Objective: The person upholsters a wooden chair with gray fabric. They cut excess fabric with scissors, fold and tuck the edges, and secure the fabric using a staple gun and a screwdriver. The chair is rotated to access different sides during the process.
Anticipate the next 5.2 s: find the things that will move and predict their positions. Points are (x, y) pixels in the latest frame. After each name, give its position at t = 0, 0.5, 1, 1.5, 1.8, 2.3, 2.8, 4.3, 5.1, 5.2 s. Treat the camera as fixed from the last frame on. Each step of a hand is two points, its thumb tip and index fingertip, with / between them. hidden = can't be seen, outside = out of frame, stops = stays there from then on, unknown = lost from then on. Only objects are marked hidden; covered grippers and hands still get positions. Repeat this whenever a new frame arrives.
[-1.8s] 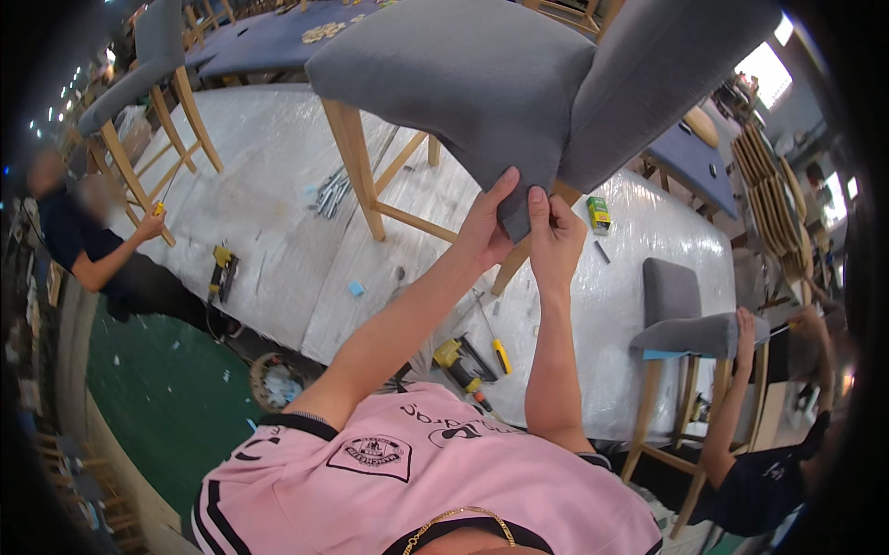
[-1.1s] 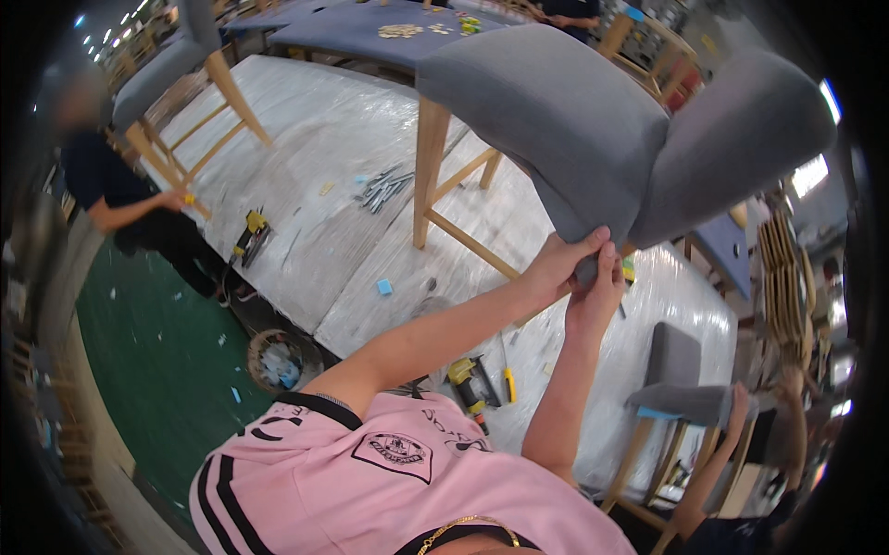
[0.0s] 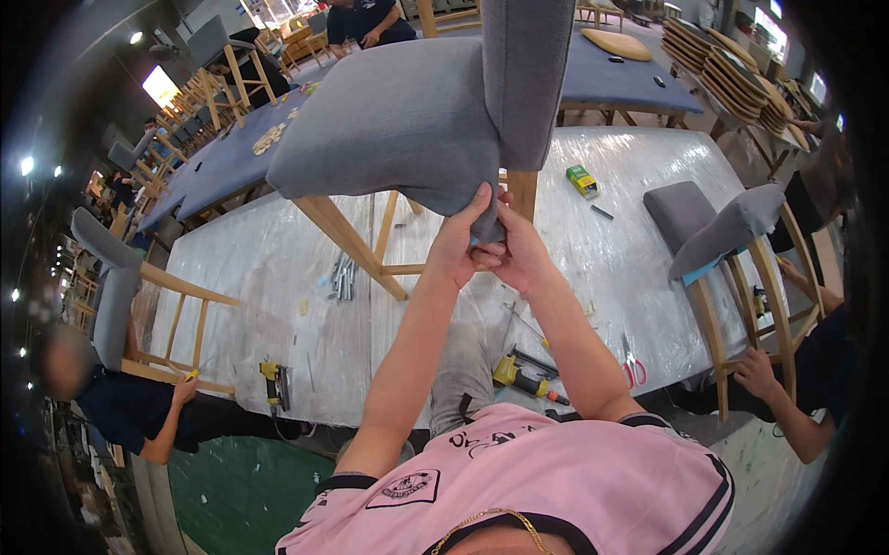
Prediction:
wooden chair with gray upholstery: (417, 132) (420, 133) (419, 131) (451, 147) (446, 145) (442, 148) (441, 151) (452, 156) (429, 145) (431, 146)
left hand: (483, 185)/(500, 198) (458, 183)/(490, 177) (456, 187)/(489, 179) (508, 156)/(492, 69) (489, 160)/(459, 91) (489, 158)/(465, 83) (494, 158)/(470, 83) (505, 169)/(482, 81) (367, 110)/(337, 97) (409, 106)/(381, 87)
right hand: (496, 198)/(480, 211) (486, 213)/(504, 239) (492, 212)/(511, 238) (489, 208)/(504, 231) (468, 193)/(484, 208) (470, 193)/(483, 195) (484, 180)/(482, 192) (488, 201)/(500, 218) (495, 202)/(507, 220) (497, 200)/(507, 220)

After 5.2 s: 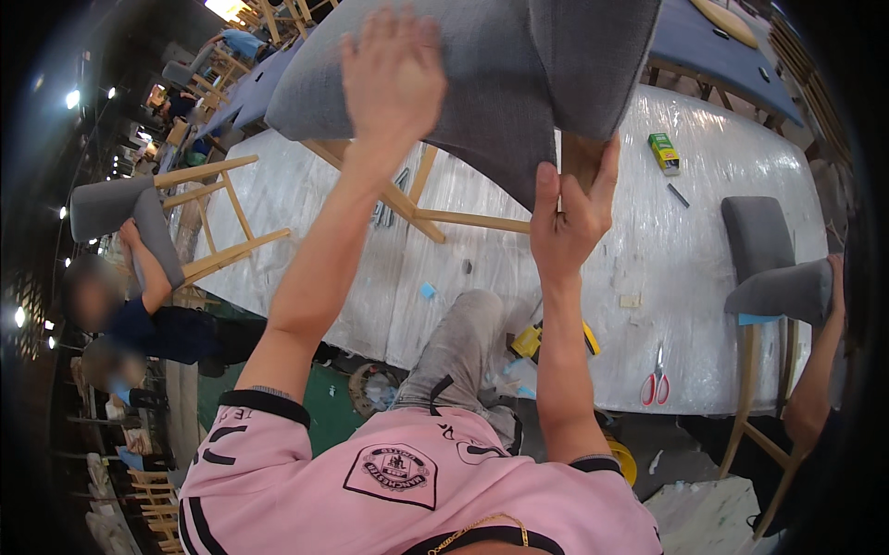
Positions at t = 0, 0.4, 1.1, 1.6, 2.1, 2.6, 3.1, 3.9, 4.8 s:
wooden chair with gray upholstery: (458, 83) (437, 72) (454, 104) (481, 57) (504, 2) (514, 0) outside outside outside
left hand: (429, 30)/(402, 6) (564, 76)/(528, 20) outside outside outside (574, 6)/outside (568, 5)/outside (600, 8)/outside (590, 8)/outside
right hand: (539, 167)/(552, 192) (558, 162)/(569, 182) (552, 164)/(572, 182) (567, 81)/(582, 110) (584, 32)/(583, 46) (587, 16)/(582, 23) (583, 19)/(583, 22) (594, 16)/(595, 20) (596, 44)/(611, 44)

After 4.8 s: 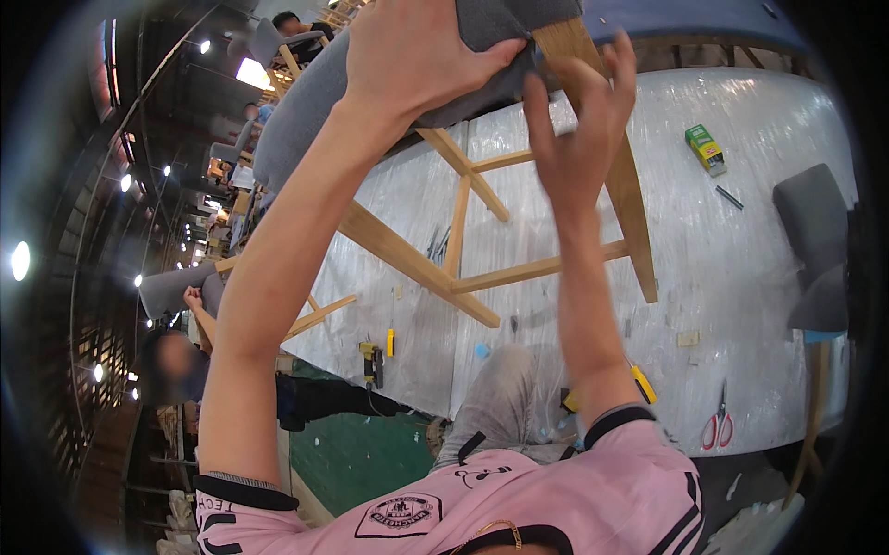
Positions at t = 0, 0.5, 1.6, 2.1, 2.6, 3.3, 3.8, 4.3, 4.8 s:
wooden chair with gray upholstery: (417, 76) (418, 85) (433, 64) (438, 27) (428, 27) (435, 42) (423, 61) (415, 71) (413, 75)
yellow pneumatic staple gun: (569, 400) (569, 400) (569, 400) (569, 400) (596, 401) (626, 401) (505, 142) (506, 147) (523, 153)
left hand: (509, 39)/outside (515, 53)/outside (511, 26)/outside outside (507, 2)/outside (513, 11)/outside (505, 14)/outside (490, 35)/outside (477, 28)/outside
right hand: (534, 85)/(554, 75) (526, 97)/(527, 83) (524, 56)/(523, 34) (587, 429)/(584, 428) (604, 393)/(600, 394) (639, 350)/(658, 351) (503, 147)/(519, 137) (504, 154)/(520, 148) (503, 162)/(526, 147)

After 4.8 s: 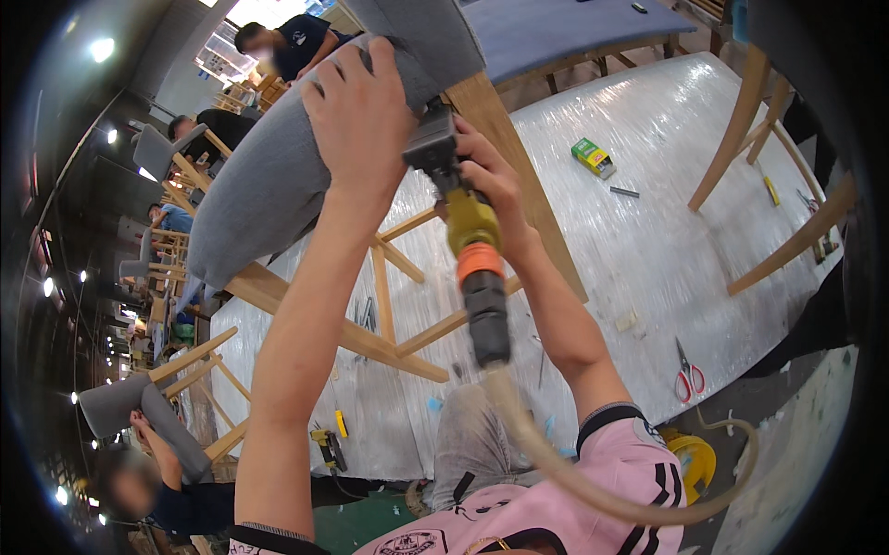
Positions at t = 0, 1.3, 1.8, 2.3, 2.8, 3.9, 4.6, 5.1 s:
wooden chair with gray upholstery: (326, 146) (386, 220) (378, 212) (378, 212) (378, 212) (378, 212) (368, 230) (339, 169)
yellow pneumatic staple gun: (456, 187) (580, 411) (587, 408) stops
long yellow-handled screwdriver: (585, 367) (585, 367) (592, 359) (611, 402) (657, 401) (575, 437) (615, 366) (504, 223)
left hand: (392, 92)/(378, 50) (378, 328)/(316, 285) (354, 420)/(360, 406) (252, 264)/(269, 238) (294, 259)/(307, 238) (501, 417)/(502, 406) (456, 307)/(474, 280) (397, 161)/(387, 156)
right hand: (430, 206)/(449, 188) (562, 413)/(565, 410) (607, 372)/(612, 357) (641, 405)/(635, 411) (669, 422)/(668, 406) (566, 420)/(565, 417) (589, 356)/(590, 341) (455, 220)/(459, 203)

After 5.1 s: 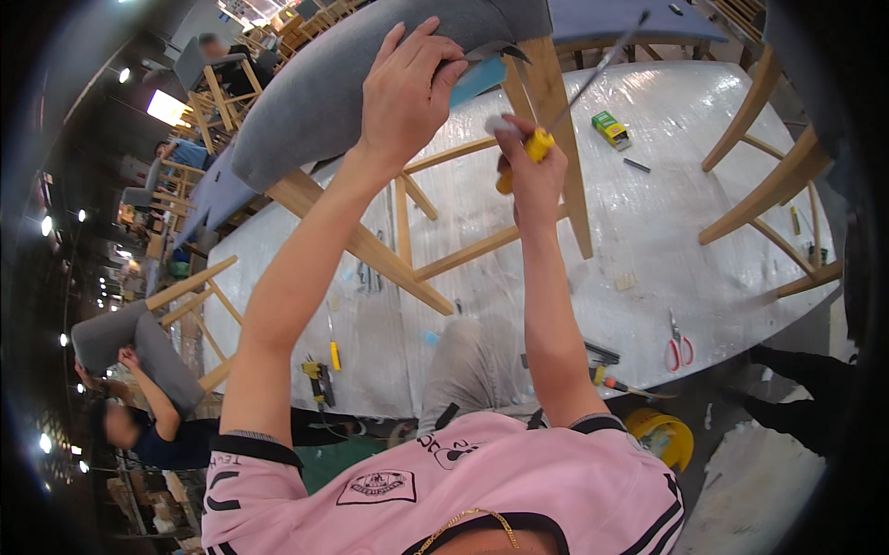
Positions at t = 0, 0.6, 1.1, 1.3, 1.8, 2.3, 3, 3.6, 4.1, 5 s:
wooden chair with gray upholstery: (389, 83) (388, 78) (373, 73) (370, 71) (386, 71) (407, 64) (412, 68) (423, 93) (441, 141) (435, 156)
long yellow-handled screwdriver: (545, 135) (515, 65) (493, 167) (483, 170) (451, 155) (405, 139) (448, 131) (482, 163) (456, 266) (458, 276)
left hand: (463, 67)/(454, 63) (461, 49)/(456, 45) (444, 21)/(440, 23) (443, 18)/(441, 23) (453, 35)/(449, 37) (443, 40)/outside (482, 35)/outside (492, 59)/outside (525, 150)/(491, 25) (537, 156)/(497, 31)
right hand: (497, 133)/(501, 122) (463, 70)/(494, 59) (493, 176)/(481, 189) (483, 177)/(472, 188) (448, 158)/(434, 166) (411, 130)/(392, 140) (452, 123)/(429, 128) (483, 157)/(459, 164) (477, 250)/(444, 259) (470, 260)/(442, 273)

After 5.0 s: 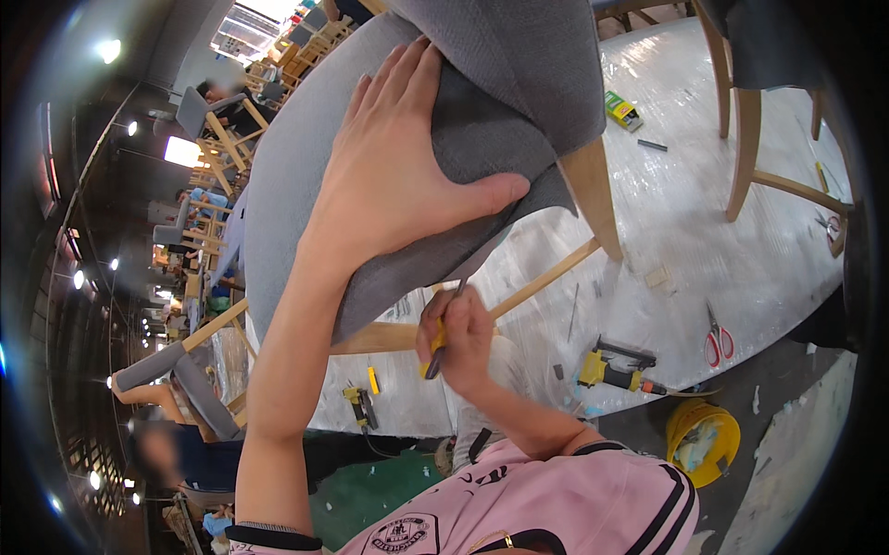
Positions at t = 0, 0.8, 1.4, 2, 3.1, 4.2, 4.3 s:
wooden chair with gray upholstery: (417, 187) (415, 190) (440, 188) (427, 185) (437, 163) (398, 169) (398, 169)
long yellow-handled screwdriver: (447, 319) (423, 333) (688, 233) (632, 186) (645, 338) (654, 359) (657, 380)
left hand: (504, 183)/(428, 45) (495, 194)/(432, 48) (520, 182)/(431, 26) (490, 174)/(427, 42) (509, 125)/(483, 69) (308, 245)/(328, 229) (310, 248)/(330, 234)
right hand: (457, 302)/(433, 316) (449, 299)/(419, 321) (803, 344)/(724, 341) (771, 258)/(693, 276) (621, 320)/(620, 354) (641, 344)/(644, 375) (644, 356)/(646, 387)

